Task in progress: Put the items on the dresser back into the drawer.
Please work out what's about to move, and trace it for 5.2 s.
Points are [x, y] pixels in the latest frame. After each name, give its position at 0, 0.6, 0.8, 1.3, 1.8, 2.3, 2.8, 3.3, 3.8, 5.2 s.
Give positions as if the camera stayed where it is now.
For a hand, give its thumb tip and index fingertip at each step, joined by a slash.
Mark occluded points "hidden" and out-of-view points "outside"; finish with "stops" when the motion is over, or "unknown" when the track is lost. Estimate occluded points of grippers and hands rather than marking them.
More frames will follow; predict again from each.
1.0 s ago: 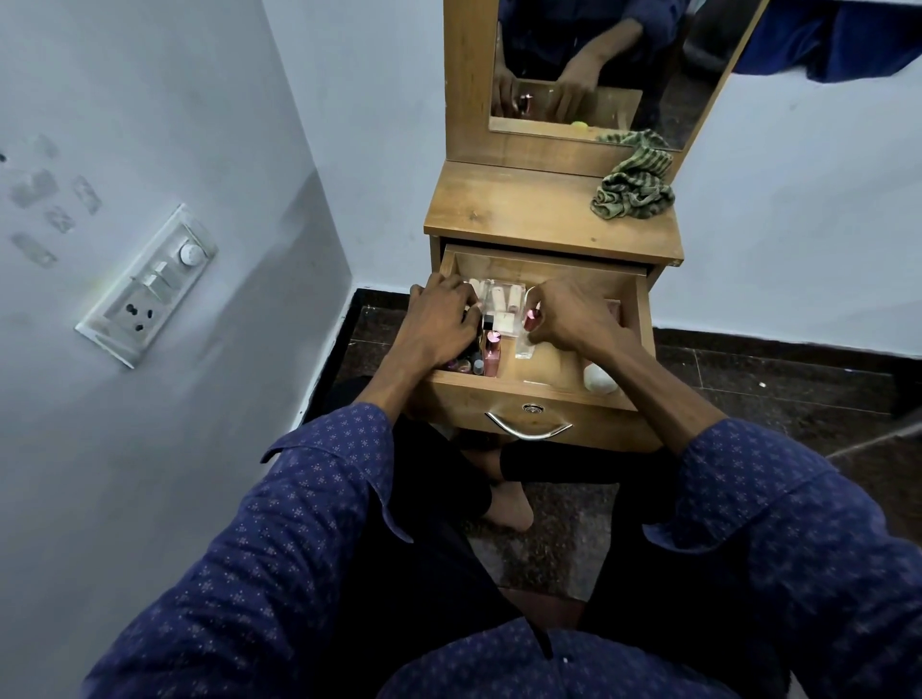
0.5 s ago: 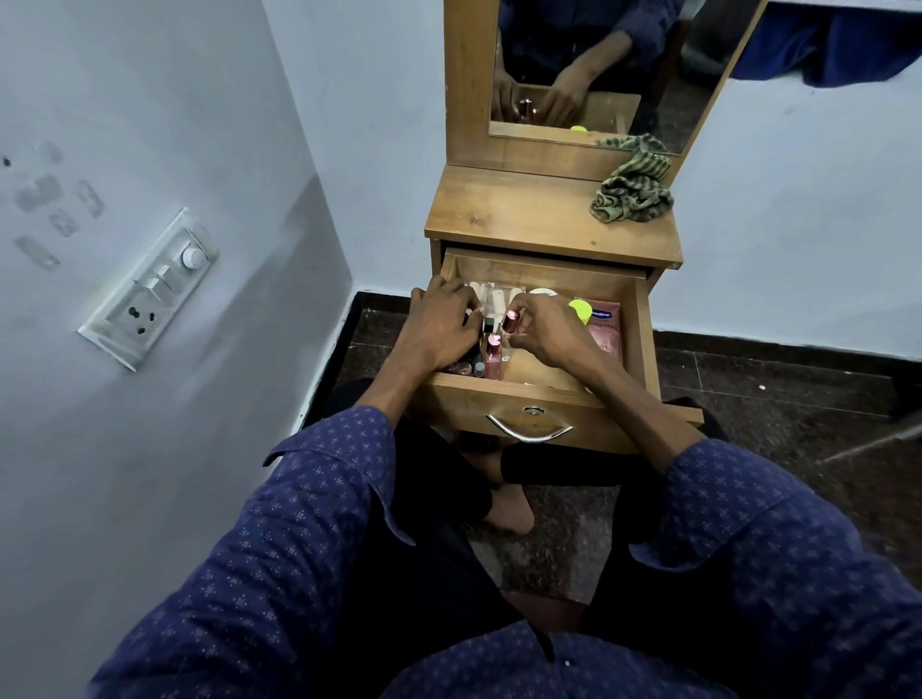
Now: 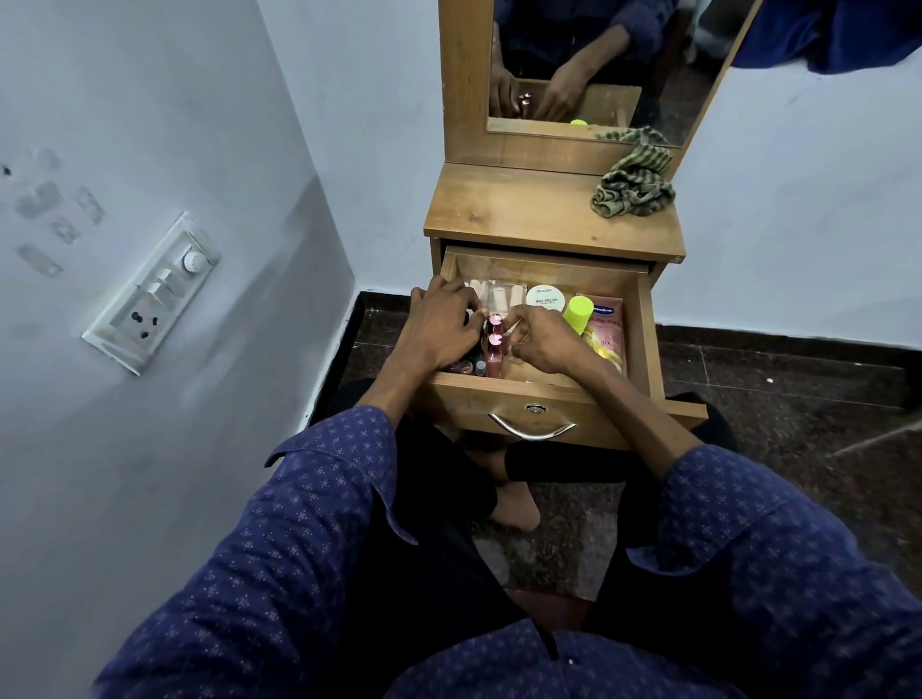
neon green bottle: [578, 314] [578, 314] [578, 314] [578, 314] [578, 314] [578, 314] [580, 321] [574, 331] [550, 351] [549, 363]
left hand: [484, 308]/[475, 310] [480, 311]/[474, 313] [480, 311]/[474, 312] [481, 311]/[475, 311] [482, 312]/[476, 313] [482, 312]/[476, 312] [533, 292]/[529, 300] [503, 304]/[505, 308] [498, 306]/[500, 304] [502, 311]/[496, 318]
right hand: [518, 351]/[504, 336] [536, 363]/[511, 347] [517, 375]/[511, 353] [504, 379]/[509, 356] [501, 378]/[509, 365] [505, 379]/[511, 368] [574, 310]/[595, 292] [569, 317]/[580, 308] [526, 343]/[545, 324] [510, 349]/[527, 331]

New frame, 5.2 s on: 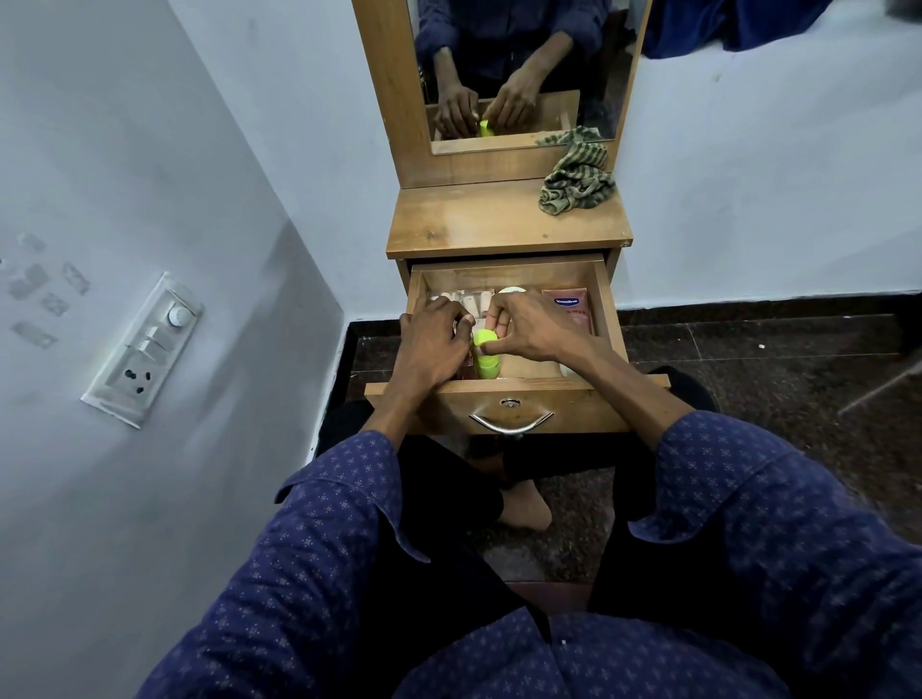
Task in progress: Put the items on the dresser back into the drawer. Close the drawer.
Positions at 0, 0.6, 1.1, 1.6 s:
wooden drawer with metal handle: [511, 357] [513, 357] [511, 322] [511, 273]
left hand: [466, 317]/[465, 325] [521, 394]/[506, 310] [517, 352]/[481, 273] [516, 284]/[487, 227]
right hand: [479, 351]/[493, 332] [549, 394]/[541, 364] [538, 355]/[519, 275] [525, 297]/[519, 227]

